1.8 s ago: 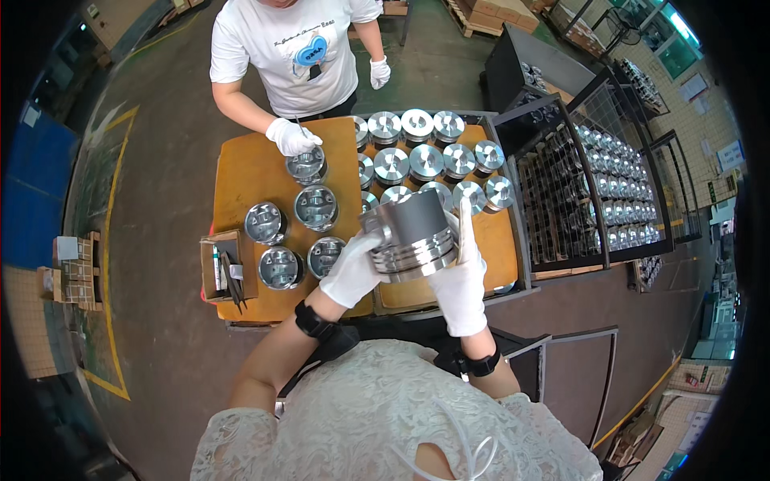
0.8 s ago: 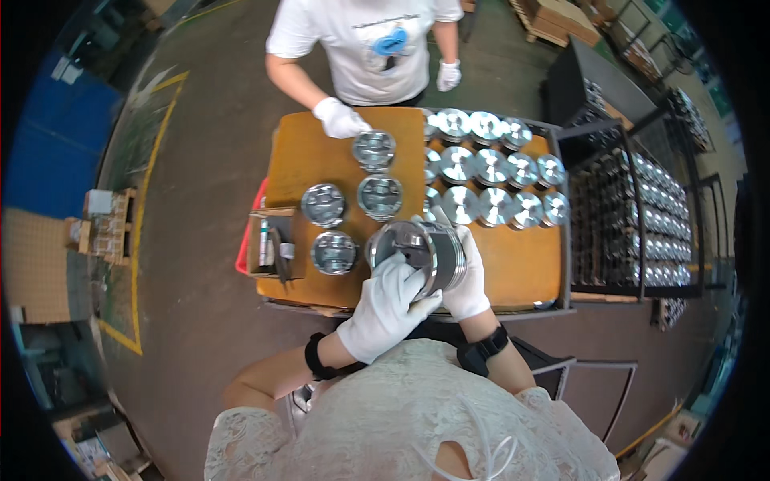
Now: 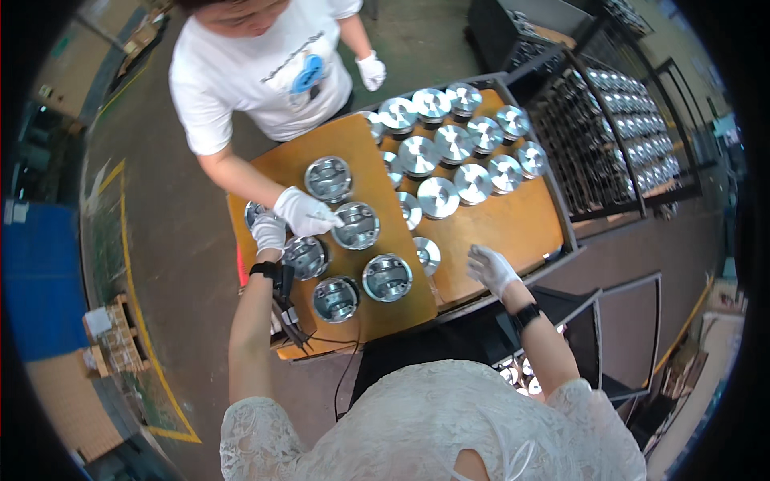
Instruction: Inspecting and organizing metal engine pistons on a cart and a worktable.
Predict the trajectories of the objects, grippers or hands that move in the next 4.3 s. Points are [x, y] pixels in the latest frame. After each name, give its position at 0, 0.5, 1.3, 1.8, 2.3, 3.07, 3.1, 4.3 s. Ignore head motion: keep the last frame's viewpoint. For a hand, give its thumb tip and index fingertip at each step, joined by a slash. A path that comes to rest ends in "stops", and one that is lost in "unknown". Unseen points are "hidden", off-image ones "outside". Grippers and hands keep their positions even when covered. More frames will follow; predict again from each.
metal engine piston: [261, 216] [286, 214] stops
metal engine piston: [438, 197] [437, 196] [552, 232] [616, 243] [606, 237] [625, 229] [606, 228] [478, 259]
left hand: [285, 215]/[274, 208] [275, 257]/[267, 244] [507, 252]/[484, 235] [575, 220]/[567, 218] [542, 227]/[549, 213] [582, 254]/[585, 209] [578, 260]/[584, 215] [483, 274]/[476, 265]
right hand: [478, 248]/[471, 247] [430, 208]/[427, 214] [532, 243]/[515, 222] [571, 254]/[549, 233] [576, 245]/[582, 201] [590, 191]/[567, 186] [586, 189]/[563, 183] [459, 199]/[454, 194]

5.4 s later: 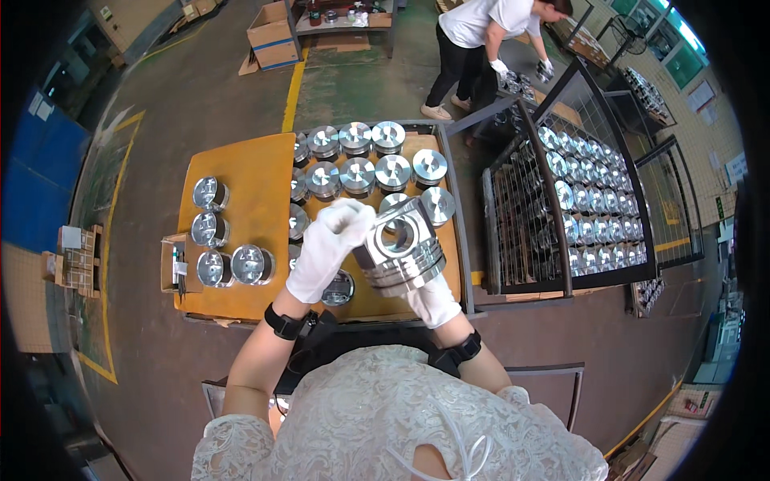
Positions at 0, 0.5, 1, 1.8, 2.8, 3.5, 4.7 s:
metal engine piston: [398, 247] [365, 248] [394, 255] [334, 236] [329, 245] stops
metal engine piston: [395, 204] [395, 204] [395, 204] [395, 204] [413, 248] [459, 259] [450, 266]
left hand: [368, 226]/[371, 209] [345, 235]/[364, 227] [394, 275]/[358, 217] [351, 249]/[348, 247] [373, 248]/[372, 238] [439, 239]/[438, 233] [433, 288]/[408, 238]
right hand: [405, 265]/[398, 242] [402, 280]/[412, 219] [439, 230]/[396, 208] [398, 230]/[395, 246] [419, 271]/[409, 251] [451, 268]/[435, 251] [462, 230]/[431, 218]

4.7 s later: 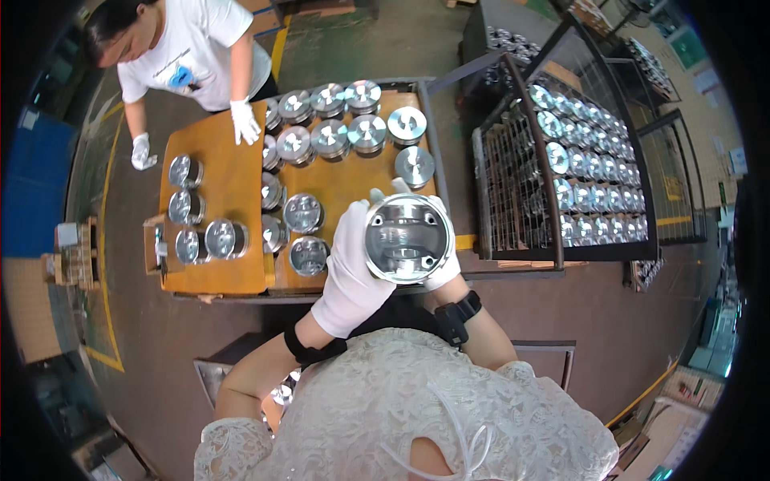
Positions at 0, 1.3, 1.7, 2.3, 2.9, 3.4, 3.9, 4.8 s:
metal engine piston: [407, 239] [365, 248] [357, 250] stops
metal engine piston: [414, 167] [419, 182] [419, 214] [485, 173] [513, 177] [478, 198] [499, 197] [397, 181]
left hand: [397, 261]/[361, 206] [359, 226]/[355, 218] [401, 191]/[403, 205] [435, 138]/[424, 127] [450, 182]/[455, 158] [419, 173]/[456, 165] [468, 219]/[439, 158] [343, 159]/[366, 180]
right hand: [434, 196]/[398, 182] [414, 200]/[414, 191] [429, 211]/[425, 187] [479, 208]/[450, 194] [493, 191]/[512, 151] [475, 223]/[516, 172] [507, 192]/[477, 170] [469, 200]/[438, 191]

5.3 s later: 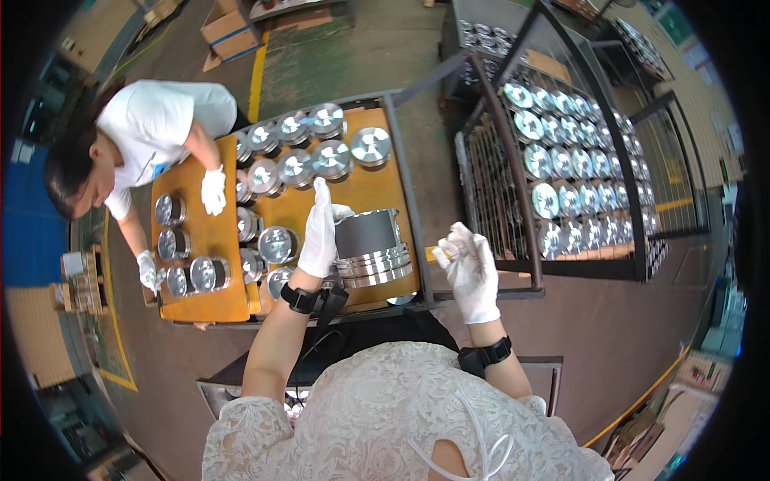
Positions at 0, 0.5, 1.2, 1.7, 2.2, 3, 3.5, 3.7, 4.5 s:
metal engine piston: [372, 248] hidden hidden hidden hidden hidden hidden [695, 289] [689, 255]
right hand: [487, 239]/[459, 229] [651, 359]/[648, 342] [632, 272]/[629, 266] [599, 329]/[598, 327] [546, 352]/[545, 351] [529, 383]/[530, 380] [541, 383]/[541, 385] [613, 373]/[612, 370] [702, 315]/[703, 314]

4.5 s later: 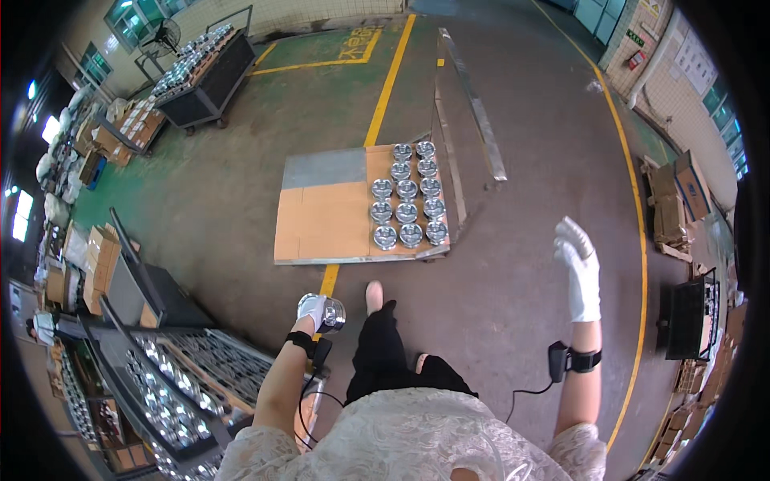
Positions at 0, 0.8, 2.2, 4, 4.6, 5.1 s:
metal engine piston: [325, 314] [374, 141] [377, 173] hidden hidden hidden
left hand: [324, 293]/[330, 301] [380, 187]/[381, 185] [388, 367]/[388, 371] outside outside outside
right hand: [564, 248]/[566, 226] [531, 172]/[547, 173] [459, 143]/[467, 112] outside outside outside

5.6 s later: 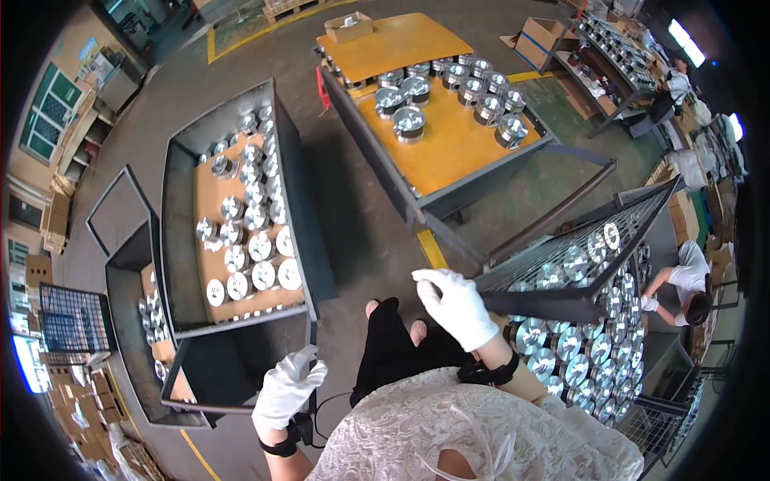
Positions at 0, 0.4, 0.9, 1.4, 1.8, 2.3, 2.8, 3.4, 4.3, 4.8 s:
metal engine piston: [511, 131] [511, 131] [511, 131] [511, 131] [511, 131] [511, 131] [511, 131] [511, 131] [512, 162] [436, 101]
left hand: [317, 366]/[310, 353] [330, 198]/[326, 190] [278, 247]/[277, 246] [230, 326]/[236, 340] [199, 358]/[205, 373] [307, 456]/[333, 465] [411, 436]/[419, 444] [295, 110]/[305, 118] [342, 100]/[346, 101] [413, 99]/[415, 104]
right hand: [425, 286]/[422, 276] [425, 180]/[423, 173] [467, 202]/[471, 196] [446, 151]/[447, 150] [453, 154]/[453, 155] [463, 144]/[461, 149] [458, 148]/[459, 154] [465, 166]/[461, 168] [511, 173]/[507, 177] [447, 139]/[457, 135]

